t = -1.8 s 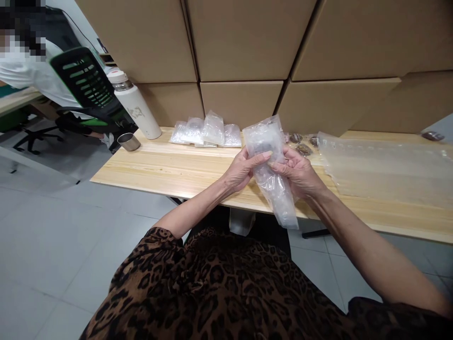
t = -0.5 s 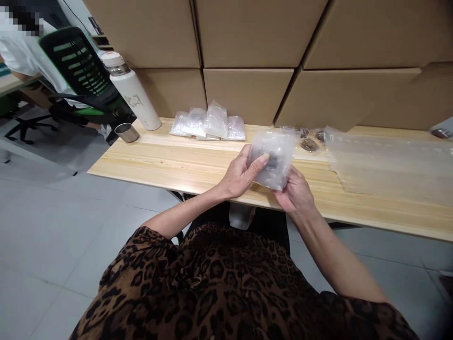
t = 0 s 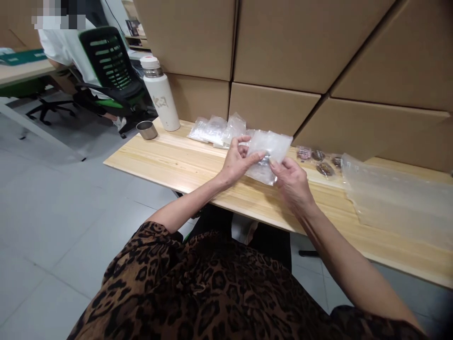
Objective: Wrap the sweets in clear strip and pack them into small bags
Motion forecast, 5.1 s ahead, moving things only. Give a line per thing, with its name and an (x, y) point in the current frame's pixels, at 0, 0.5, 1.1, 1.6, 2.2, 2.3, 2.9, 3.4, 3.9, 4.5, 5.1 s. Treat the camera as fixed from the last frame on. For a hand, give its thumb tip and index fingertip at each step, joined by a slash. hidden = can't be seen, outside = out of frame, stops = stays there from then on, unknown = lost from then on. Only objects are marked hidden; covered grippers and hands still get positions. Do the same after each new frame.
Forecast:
clear plastic-wrapped packet: (268, 154) (223, 124) (221, 128) (219, 126) stops
clear plastic strip with printed marks: (400, 200) (400, 200) (400, 200) (417, 204) (427, 189) (420, 191) (300, 195) (276, 192) stops
brown wrapped sweet: (325, 169) (325, 169) (325, 169) (325, 169) (325, 169) (325, 169) (327, 165) (319, 155) (298, 150) stops
pink wrapped sweet: (304, 153) (304, 153) (304, 153) (304, 153) (304, 153) (304, 153) (304, 153) (304, 153) (294, 153) stops
left hand: (270, 151)/(252, 141) (223, 116)/(216, 106) (229, 123)/(227, 127) (231, 127)/(231, 122) (263, 132)/(256, 119) (280, 145)/(273, 138) (243, 177)/(235, 155) (231, 170)/(224, 152) (230, 169)/(222, 152) stops
right hand: (270, 161)/(270, 156) (224, 122)/(231, 119) (241, 146)/(240, 140) (345, 196)/(349, 196) outside/(420, 198) (406, 197)/(377, 198) (321, 164)/(321, 162) (317, 148)/(322, 157) (294, 148)/(301, 151) (285, 152)/(295, 141) (286, 158)/(290, 156)

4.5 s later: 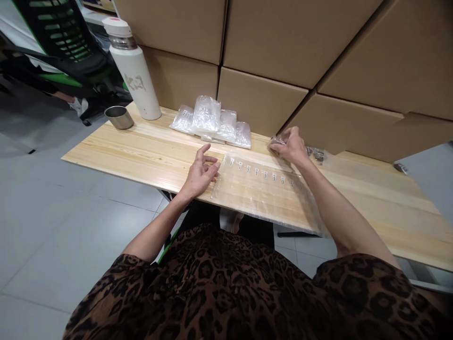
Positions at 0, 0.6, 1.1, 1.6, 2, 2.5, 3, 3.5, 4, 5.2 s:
clear plastic strip with printed marks: (263, 189) (263, 189) (263, 189) (263, 189) (263, 189) (263, 189) (279, 195) (277, 196) (273, 194) (299, 192)
brown wrapped sweet: (278, 143) (280, 145) (271, 170) (269, 188) (267, 194) (278, 189) (260, 174) (257, 173) (260, 175) hidden
pink wrapped sweet: (277, 146) (279, 148) (275, 169) (275, 188) (274, 192) (279, 192) (261, 179) (257, 178) hidden hidden
left hand: (218, 163)/(209, 145) (217, 163)/(208, 144) (263, 179)/(262, 163) (264, 189)/(264, 177) (269, 196)/(268, 185) (241, 177)/(235, 163) (223, 169)/(222, 168) (227, 165)/(226, 168) (254, 168)/(255, 162) (274, 174)/(269, 167)
right hand: (271, 146)/(280, 134) (272, 151)/(276, 149) (266, 176)/(266, 163) (273, 193)/(271, 171) (274, 194)/(275, 180) (274, 187)/(277, 187) (253, 165)/(265, 175) (251, 167)/(263, 175) (249, 170)/(268, 176) (270, 186)/(267, 167)

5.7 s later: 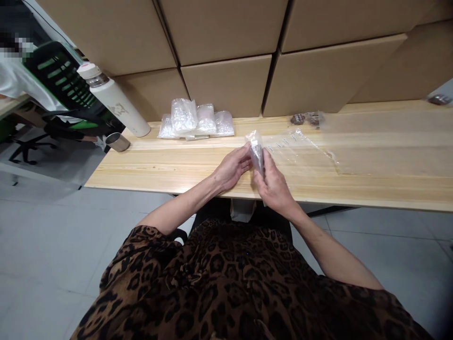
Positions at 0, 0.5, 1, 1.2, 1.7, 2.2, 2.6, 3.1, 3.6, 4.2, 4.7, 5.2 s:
clear plastic strip with printed marks: (265, 162) (268, 173) (262, 168) (261, 169) (245, 157) (239, 138) (256, 152) (244, 150) (220, 108) (220, 120) (219, 117) (222, 114)
plain clear plastic strip: (386, 140) (386, 140) (386, 140) (386, 140) (386, 140) (386, 140) (386, 140) (386, 140) (386, 140) (386, 140) (391, 134) (346, 159)
left hand: (256, 140)/(256, 149) (265, 156)/(262, 153) (258, 153)/(250, 147) (262, 153)/(249, 147) (251, 143)/(249, 147) (248, 139)/(243, 132) (255, 149)/(249, 146) (253, 146)/(247, 141) (222, 109)/(215, 96) (223, 122)/(230, 117) (220, 117)/(228, 110) (264, 145)/(266, 132)
right hand: (253, 171)/(258, 145) (257, 171)/(253, 163) (296, 154)/(304, 147) (277, 164)/(279, 153) (255, 178)/(243, 165) (279, 164)/(254, 174) (271, 158)/(265, 157) (250, 161)/(251, 151) (223, 110)/(236, 104) (228, 120)/(228, 119) (318, 150)/(330, 143) (295, 177)/(290, 182)

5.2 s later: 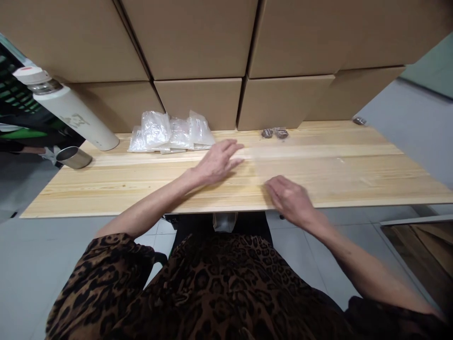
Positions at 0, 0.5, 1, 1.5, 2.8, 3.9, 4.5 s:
plain clear plastic strip: (308, 172) (278, 179) (266, 181) stops
brown wrapped sweet: (281, 133) (281, 134) (277, 132) (273, 131) (244, 147) (236, 160) (254, 164)
dark wrapped sweet: (267, 133) (267, 133) (267, 133) (268, 136) (222, 155) (231, 161) (250, 168)
left hand: (241, 160)/(241, 147) (228, 179)/(238, 172) (228, 179)/(240, 173) (229, 178)/(240, 173) (224, 145)/(222, 150) (237, 170)/(234, 152) (226, 157)/(221, 141)
right hand: (270, 187)/(266, 192) (279, 133)/(283, 131) unknown

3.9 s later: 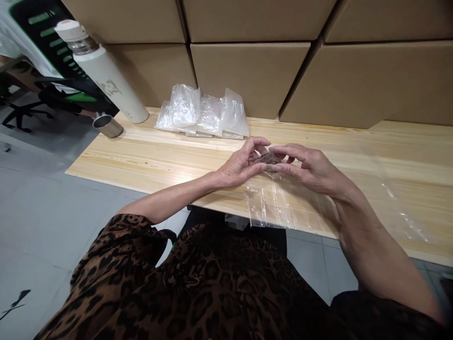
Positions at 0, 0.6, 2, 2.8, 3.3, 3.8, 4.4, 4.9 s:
plain clear plastic strip: (311, 198) (311, 198) (311, 198) (311, 198) (300, 201) (268, 206) (276, 203) (283, 199)
brown wrapped sweet: (270, 158) (292, 171) (270, 230) (346, 206) (334, 200) (269, 174) (260, 167) (276, 175)
dark wrapped sweet: (266, 160) (284, 185) (260, 248) (339, 221) (322, 222) (253, 195) (252, 182) hidden
left hand: (269, 171)/(270, 147) (260, 153)/(258, 131) (268, 237)/(269, 216) (263, 244)/(263, 223) (244, 221)/(252, 222) (206, 194)/(207, 187) (225, 175)/(222, 180) (276, 164)/(275, 166)
right hand: (270, 167)/(262, 155) (287, 175)/(290, 170) (272, 233)/(274, 213) (336, 201)/(349, 207) (332, 191)/(343, 195) (272, 160)/(281, 167) (262, 154)/(270, 163) (258, 156)/(278, 166)

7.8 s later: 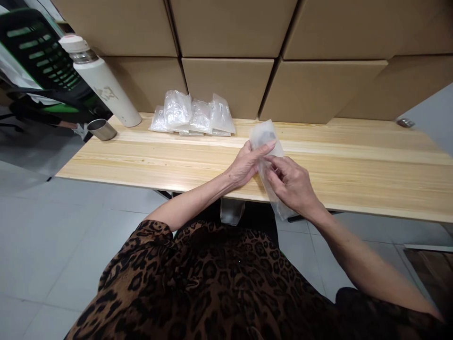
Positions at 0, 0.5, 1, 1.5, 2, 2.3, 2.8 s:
plain clear plastic strip: (270, 161) (254, 128) (262, 142) (254, 131) (248, 119) (244, 123) (237, 127)
left hand: (274, 140)/(271, 137) (249, 115)/(253, 113) (263, 141)/(258, 140) (248, 127)/(244, 136) (237, 123)/(246, 116) (240, 134)/(245, 130) (228, 124)/(229, 115)
right hand: (268, 170)/(259, 158) (274, 162)/(260, 168) (268, 145)/(264, 143) (257, 134)/(259, 130) (247, 116)/(253, 120) (249, 122)/(248, 114) (239, 128)/(234, 130)

